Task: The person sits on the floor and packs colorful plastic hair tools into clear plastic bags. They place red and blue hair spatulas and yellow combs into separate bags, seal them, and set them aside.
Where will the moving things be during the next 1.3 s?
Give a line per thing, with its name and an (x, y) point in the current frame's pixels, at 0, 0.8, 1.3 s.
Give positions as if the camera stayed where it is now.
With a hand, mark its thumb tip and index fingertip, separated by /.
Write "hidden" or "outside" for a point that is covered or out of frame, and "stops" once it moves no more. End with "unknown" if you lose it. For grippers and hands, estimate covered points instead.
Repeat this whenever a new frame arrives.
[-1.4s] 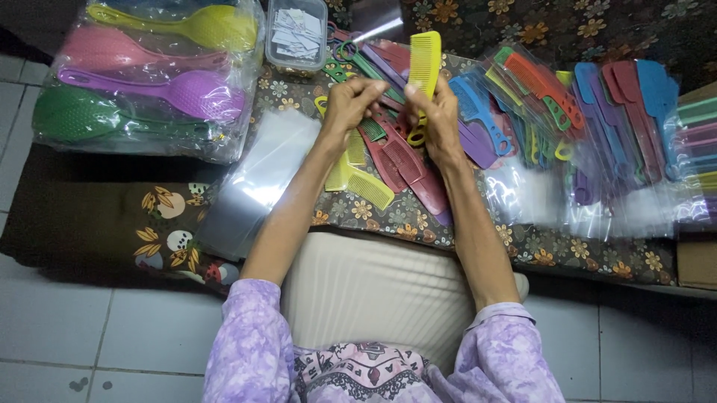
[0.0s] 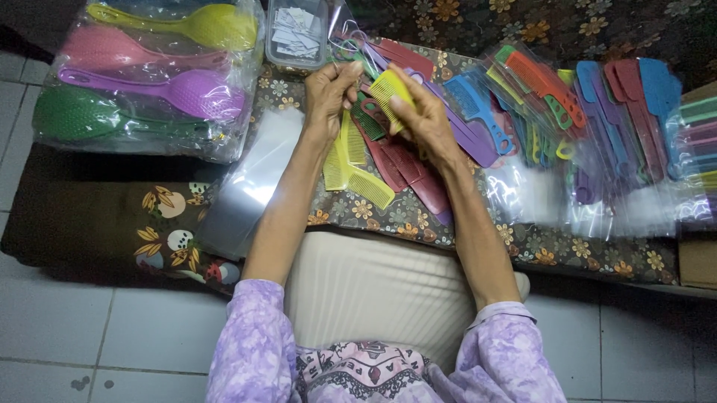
left hand: (362, 65)/(358, 69) (364, 64)/(366, 83) (366, 67)/(375, 76)
right hand: (394, 99)/(393, 64) (387, 106)/(380, 74) (393, 101)/(387, 74)

